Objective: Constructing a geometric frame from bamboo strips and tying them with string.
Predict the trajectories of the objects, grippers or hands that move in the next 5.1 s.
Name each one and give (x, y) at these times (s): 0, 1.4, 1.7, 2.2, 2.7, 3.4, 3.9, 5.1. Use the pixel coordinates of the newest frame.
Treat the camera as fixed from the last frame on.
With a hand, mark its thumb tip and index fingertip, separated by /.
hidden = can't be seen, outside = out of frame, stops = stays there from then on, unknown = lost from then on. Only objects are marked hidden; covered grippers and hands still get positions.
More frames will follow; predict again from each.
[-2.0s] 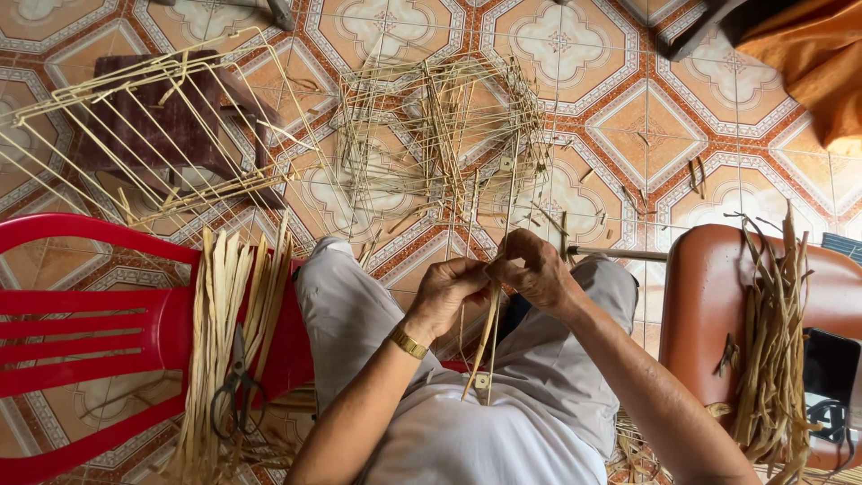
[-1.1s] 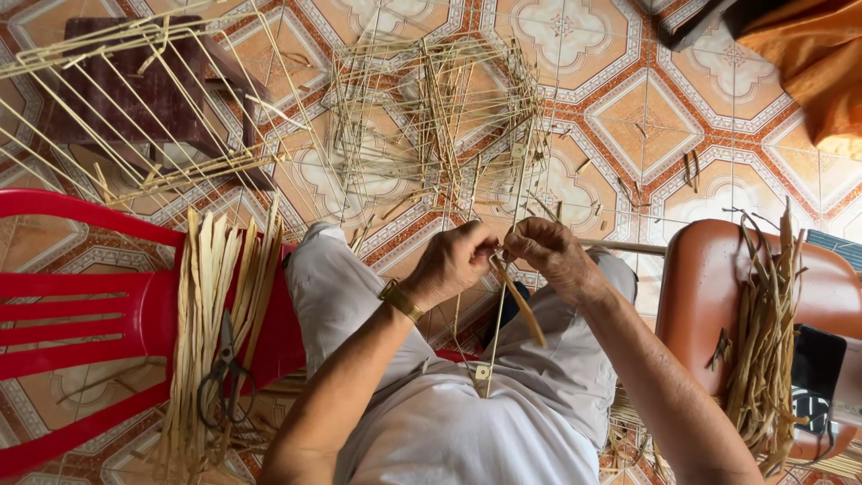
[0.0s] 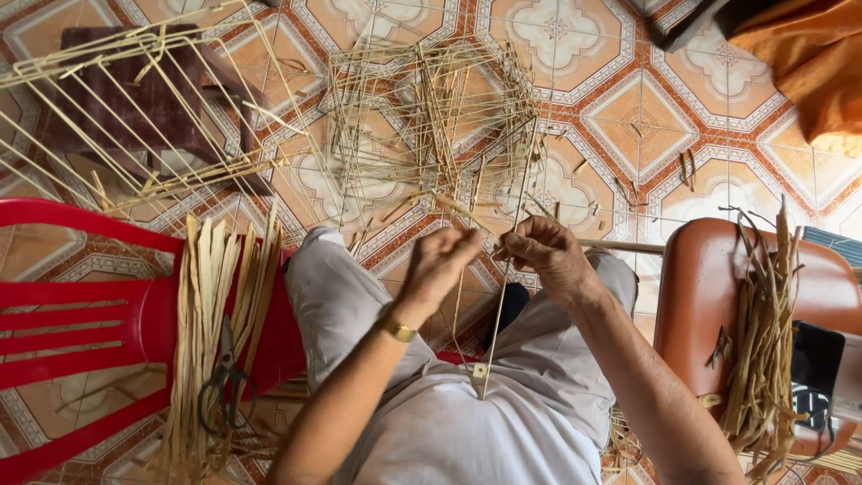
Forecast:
rectangular wire frame with small metal tabs: (496, 269) (518, 277) (516, 284) (525, 289) (528, 291) (527, 287) stops
dried fiber tying strip: (471, 220) (511, 310) (506, 338) (517, 342) (507, 329) (547, 302) (528, 264) (524, 270)
left hand: (474, 235)/(472, 248) (509, 312)/(506, 305) (490, 283)/(496, 278) (515, 285)/(525, 289) (524, 290)/(528, 290) (526, 284)/(531, 276) (510, 238)/(510, 237) (525, 272)/(527, 273)
right hand: (512, 239)/(514, 243) (529, 268)/(528, 266) (529, 275)/(535, 279) (530, 288)/(537, 290) (537, 297)/(537, 295) (541, 293)/(544, 289) (550, 294)/(534, 291) (543, 287)/(540, 282)

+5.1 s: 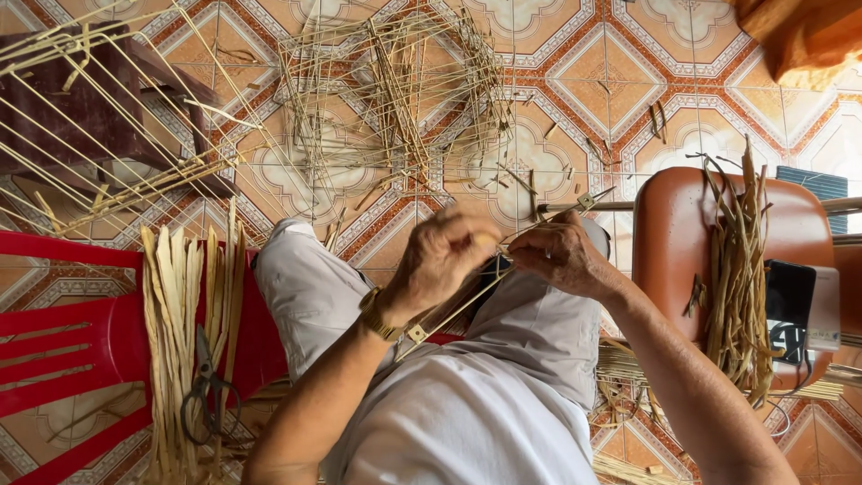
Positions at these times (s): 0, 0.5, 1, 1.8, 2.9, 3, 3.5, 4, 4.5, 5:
rectangular wire frame with small metal tabs: (498, 259) (496, 263) (502, 262) (499, 260) (456, 238) (455, 234) stops
dried fiber tying strip: (493, 245) (499, 252) (501, 246) (459, 222) (448, 179) (452, 201) (450, 238) (454, 215) (464, 228) (415, 204)
left hand: (490, 247)/(494, 248) (490, 242)/(488, 239) (494, 259)/(488, 256) (426, 193)/(420, 204) (458, 188)/(451, 174) (450, 182)/(448, 176) (442, 220)/(448, 206) (445, 219)/(444, 195) (445, 225)/(443, 226) (373, 181)/(362, 177)
right hand: (515, 260)/(512, 256) (517, 264)/(510, 259) (506, 274)/(506, 261) (519, 262)/(509, 255) (467, 234)/(459, 232) (466, 228)/(460, 225) (461, 224)/(453, 217) (458, 228)/(449, 221) (461, 226)/(451, 216) (459, 221)/(451, 217)

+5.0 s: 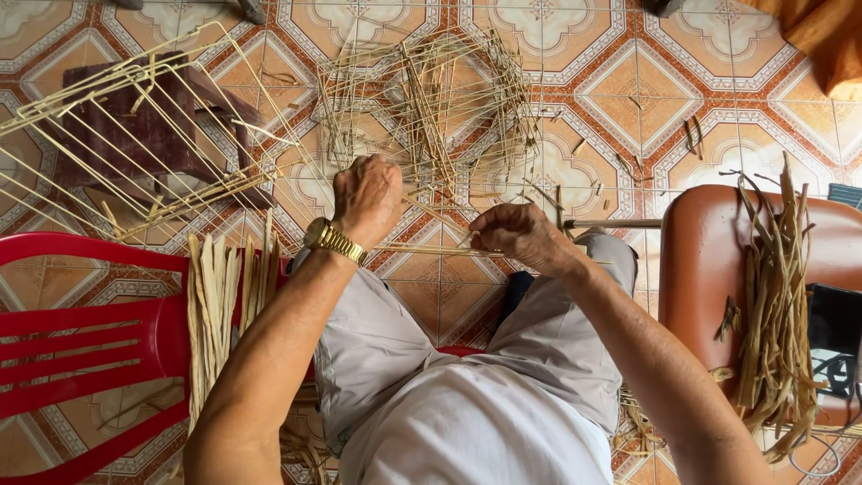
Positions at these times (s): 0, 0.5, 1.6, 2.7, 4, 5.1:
dried fiber tying strip: (438, 218) (453, 226) (472, 247) (470, 248) (465, 237) (461, 245)
left hand: (398, 195)/(388, 191) (423, 205)/(443, 215) (453, 235)/(449, 224) (453, 244)/(442, 248) (447, 240)/(452, 274) (440, 249)/(435, 240)

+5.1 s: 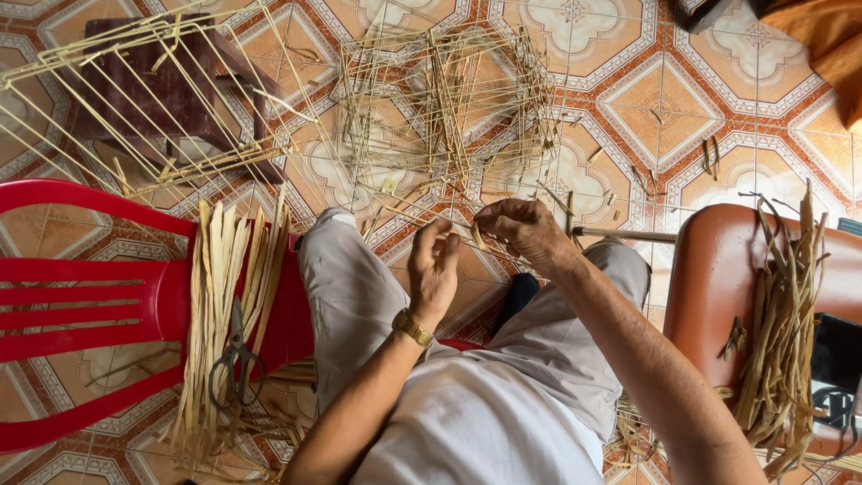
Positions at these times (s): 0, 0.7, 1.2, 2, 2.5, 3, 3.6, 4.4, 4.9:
rectangular wire frame with small metal tabs: (482, 242) (478, 242) (472, 238) (476, 224) (473, 224) (468, 224) (466, 223) (470, 214) (459, 234)
dried fiber tying strip: (477, 236) (469, 227) (448, 216) (479, 211) (464, 195) (457, 196) (458, 195) (467, 217) (450, 228)
left hand: (455, 239)/(450, 229) (462, 230)/(465, 234) (411, 196)/(415, 199) (450, 196)/(443, 209) (446, 200)/(447, 198) (445, 199)/(432, 188) (452, 198)/(441, 179) (474, 243)/(463, 236) (455, 250)/(450, 240)
right hand: (484, 223)/(477, 222) (489, 219)/(481, 224) (478, 221)/(472, 228) (507, 193)/(486, 206) (471, 207)/(469, 209) (469, 205)/(467, 208) (472, 204)/(468, 209) (476, 214)/(473, 205) (449, 254)/(450, 225)

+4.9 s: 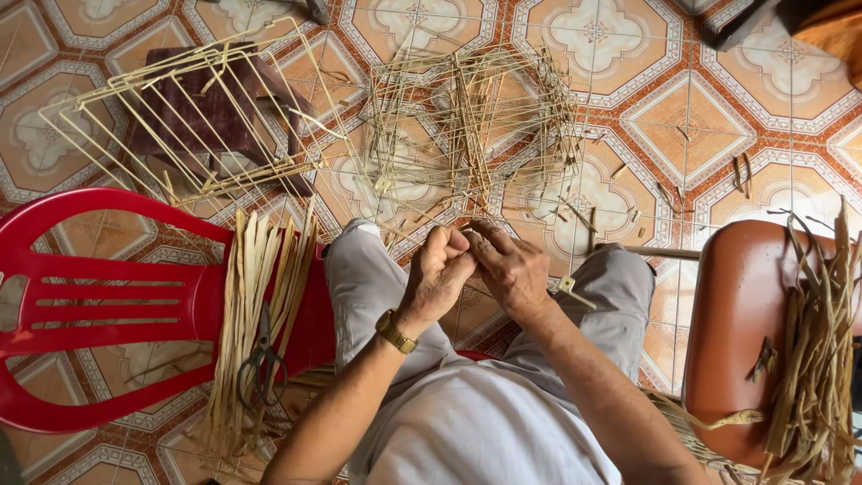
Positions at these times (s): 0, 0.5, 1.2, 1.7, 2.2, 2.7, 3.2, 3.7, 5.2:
rectangular wire frame with small metal tabs: (474, 240) (485, 233) (505, 226) (503, 213) (493, 209) (513, 206) (506, 207) (513, 207) hidden
dried fiber tying strip: (466, 234) (475, 226) (504, 223) (497, 211) (490, 212) (498, 204) (492, 202) (496, 205) hidden
dark metal scissors: (264, 352) (264, 352) (264, 352) (264, 352) (264, 352) (249, 345) (257, 349) (224, 361) (436, 200)
left hand: (470, 256)/(465, 246) (451, 224)/(444, 233) (493, 233)/(476, 246) (484, 211)/(471, 208) (302, 350)/(286, 352) (287, 365)/(280, 365) (276, 376)/(277, 377) (281, 370)/(277, 355) (426, 227)/(425, 188)
right hand: (465, 259)/(466, 231) (486, 238)/(487, 229) (517, 220)/(516, 220) (513, 222)/(512, 217) (502, 231)/(506, 223) (507, 220)/(511, 215) (503, 215)/(511, 210) (508, 215)/(510, 211) (532, 279)/(529, 275)

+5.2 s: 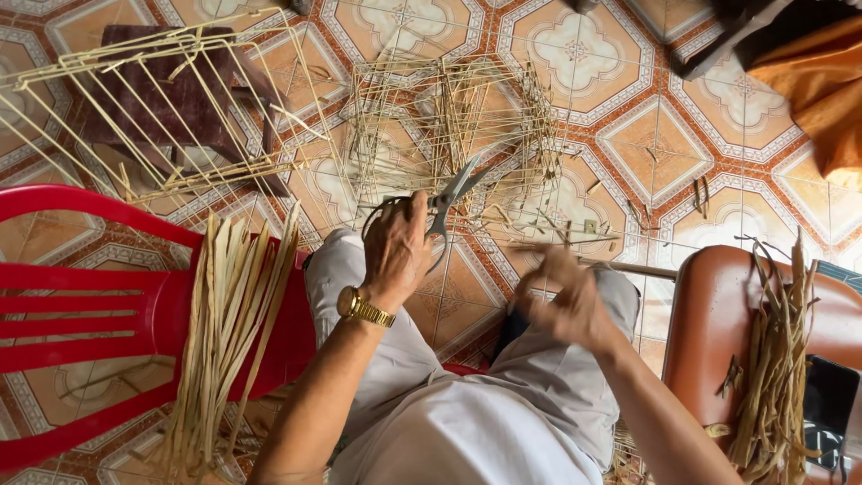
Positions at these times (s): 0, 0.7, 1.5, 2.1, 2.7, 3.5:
rectangular wire frame with small metal tabs: hidden (568, 249) (540, 77) hidden hidden hidden
dark metal scissors: (438, 209) (408, 164) (326, 236) (256, 297) (244, 285) (244, 285)
rectangular wire frame with small metal tabs: hidden hidden hidden (187, 75) (203, 77) (194, 54)
left hand: (418, 232)/(420, 193) (404, 195)/(393, 166) (355, 260)/(327, 236) (257, 319)/(230, 296) (101, 47)/(119, 61) (131, 15)/(158, 37)
right hand: (528, 291)/(524, 286) (554, 281)/(554, 266) (634, 89)/(614, 108) (572, 153)/(568, 155) (571, 218)/(562, 223) (534, 134)/(518, 136)

